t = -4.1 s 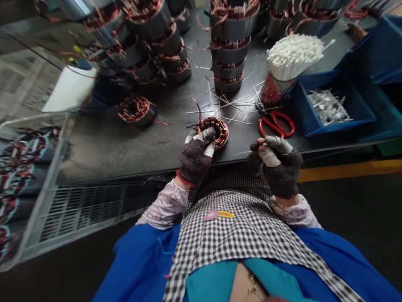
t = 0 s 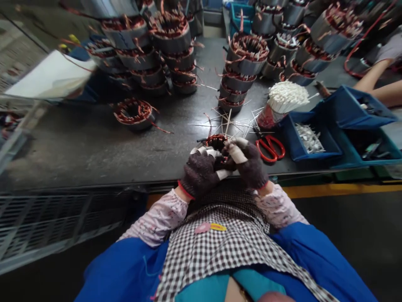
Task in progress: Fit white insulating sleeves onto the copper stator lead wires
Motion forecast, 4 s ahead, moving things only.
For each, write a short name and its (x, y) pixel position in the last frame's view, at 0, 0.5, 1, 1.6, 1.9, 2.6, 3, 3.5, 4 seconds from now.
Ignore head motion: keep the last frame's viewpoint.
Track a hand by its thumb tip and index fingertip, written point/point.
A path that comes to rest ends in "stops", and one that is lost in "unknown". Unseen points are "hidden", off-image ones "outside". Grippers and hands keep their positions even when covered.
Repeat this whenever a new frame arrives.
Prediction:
copper-wound stator: (218, 149) (220, 149) (219, 148) (219, 150) (218, 148) (218, 149) (215, 132) (261, 30) (257, 31)
red-handled scissors: (268, 146) (264, 153) (253, 162) (257, 158) (247, 152) (260, 156) (255, 137) (256, 139) (262, 138)
left hand: (224, 166)/(220, 156) (220, 157)/(220, 147) (214, 164)/(212, 143) (213, 165)/(210, 143) (214, 163)/(208, 142) (216, 166)/(217, 142) (218, 146)/(218, 141) (267, 33)/(256, 31) (145, 100)/(138, 90)
right hand: (227, 140)/(224, 147) (261, 154)/(266, 149) (246, 165)/(248, 159) (248, 162)/(250, 151) (241, 155)/(246, 149) (255, 159)/(255, 152) (252, 143)/(251, 138) (252, 142)/(250, 139) (246, 154)/(240, 154)

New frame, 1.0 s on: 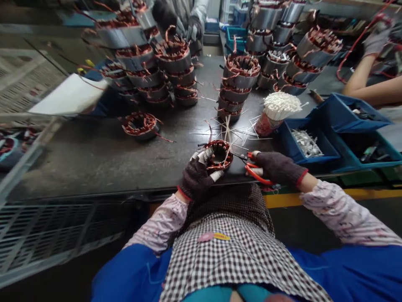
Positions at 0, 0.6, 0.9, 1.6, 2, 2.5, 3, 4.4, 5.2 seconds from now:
copper-wound stator: (219, 156) (220, 157) (219, 156) (218, 157) (215, 140) (252, 51) (249, 52) stops
copper-wound stator: (140, 126) (140, 126) (140, 126) (140, 126) (140, 126) (144, 128) (147, 130) hidden (207, 148)
red-handled scissors: (254, 168) (257, 164) (247, 159) (260, 162) (254, 144) (255, 146) (261, 145) stops
left hand: (216, 172)/(213, 151) (214, 172)/(211, 151) (216, 170)/(209, 150) (217, 173)/(217, 150) (218, 153)/(218, 149) (257, 53)/(248, 52) (151, 114)/(145, 106) unknown
right hand: (247, 172)/(249, 165) (248, 168)/(251, 158) (242, 161)/(247, 156) (256, 165)/(255, 158) (252, 149)/(251, 144) (252, 149)/(250, 146) (247, 161)/(241, 161) (291, 116)/(294, 113) (207, 166)/(207, 167)

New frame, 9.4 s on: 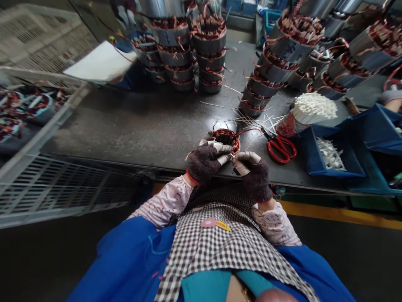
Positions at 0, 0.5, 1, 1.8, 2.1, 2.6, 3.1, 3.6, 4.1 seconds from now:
copper-wound stator: (225, 143) (226, 143) (225, 142) (225, 143) (226, 142) (226, 144) (228, 144) (230, 146) (233, 154)
left hand: (227, 155)/(231, 152) (227, 157)/(232, 154) (228, 156)/(232, 153) (226, 156)/(232, 154) (227, 156)/(232, 154) (227, 156)/(232, 153) (230, 160)/(233, 158) (219, 160)/(224, 151) (219, 160)/(232, 167)
right hand: (230, 160)/(233, 160) (233, 158)/(232, 161) (229, 160)/(227, 158) (227, 159)/(225, 158) (229, 160)/(227, 160) (231, 163)/(231, 169) (233, 166)/(234, 173) (236, 152)/(239, 150) (252, 144)/(253, 136)

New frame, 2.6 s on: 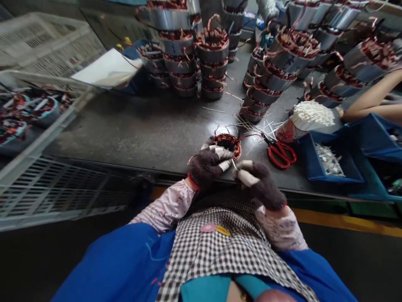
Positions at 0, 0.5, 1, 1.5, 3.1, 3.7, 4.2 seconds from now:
copper-wound stator: (227, 148) (228, 149) (231, 150) (233, 158) (231, 151) stops
long white insulating sleeve: hidden hidden hidden hidden hidden (249, 174) (241, 164)
left hand: (228, 160)/(232, 157) (231, 164)/(233, 162) (219, 163)/(224, 155) (220, 164)/(233, 171) (229, 162)/(232, 150) (229, 168)/(231, 146) (234, 159)/(234, 154)
right hand: (232, 167)/(232, 173) (234, 169)/(235, 177) (237, 156)/(240, 154) (253, 148)/(253, 140) unknown

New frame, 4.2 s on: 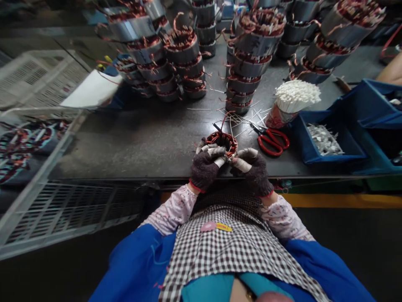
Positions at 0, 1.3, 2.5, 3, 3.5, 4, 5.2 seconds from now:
long white insulating sleeve: hidden hidden hidden (259, 160) (236, 170) (225, 151) (228, 155)
left hand: (224, 156)/(224, 151) (226, 160)/(228, 153) (217, 160)/(227, 147) (224, 155)/(226, 154) (219, 152)/(226, 143) (221, 155)/(223, 147) (224, 157)/(228, 154)
right hand: (228, 160)/(232, 158) (232, 159)/(235, 164) (290, 110)/(288, 110) (276, 138)/(281, 138) (244, 189)/(241, 185) (232, 173)/(225, 170) (225, 157)/(228, 158)

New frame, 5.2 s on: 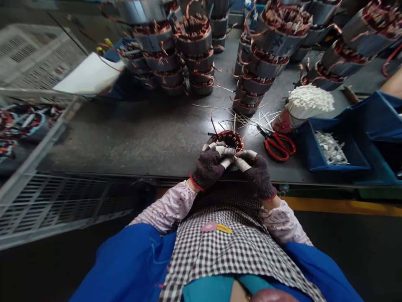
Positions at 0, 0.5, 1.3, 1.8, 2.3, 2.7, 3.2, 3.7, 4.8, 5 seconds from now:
copper-wound stator: (228, 144) (228, 144) (228, 143) (230, 146) (227, 150) (226, 152) (226, 153) (225, 152) (225, 109) outside
red-handled scissors: (276, 144) (276, 144) (276, 144) (276, 144) (271, 147) (274, 164) (264, 167) (261, 163) (265, 150) (265, 149)
long white insulating sleeve: (235, 157) (236, 160) (246, 151) (241, 139) (241, 143) (235, 150) (234, 150) (233, 151) hidden hidden
left hand: (229, 158)/(234, 155) (230, 158)/(234, 156) (229, 160)/(233, 153) (233, 166)/(236, 161) (233, 158)/(233, 159) (221, 168)/(222, 146) (219, 168)/(217, 148) (218, 167)/(216, 146) (229, 112)/(226, 110) (272, 17)/outside
right hand: (232, 159)/(235, 160) (233, 158)/(235, 159) (241, 159)/(242, 166) (231, 145)/(232, 154) (276, 151)/(275, 144) (268, 164)/(268, 156) (254, 166)/(259, 167) (256, 168)/(257, 158) (264, 149)/(256, 145) (263, 149)/(255, 144)

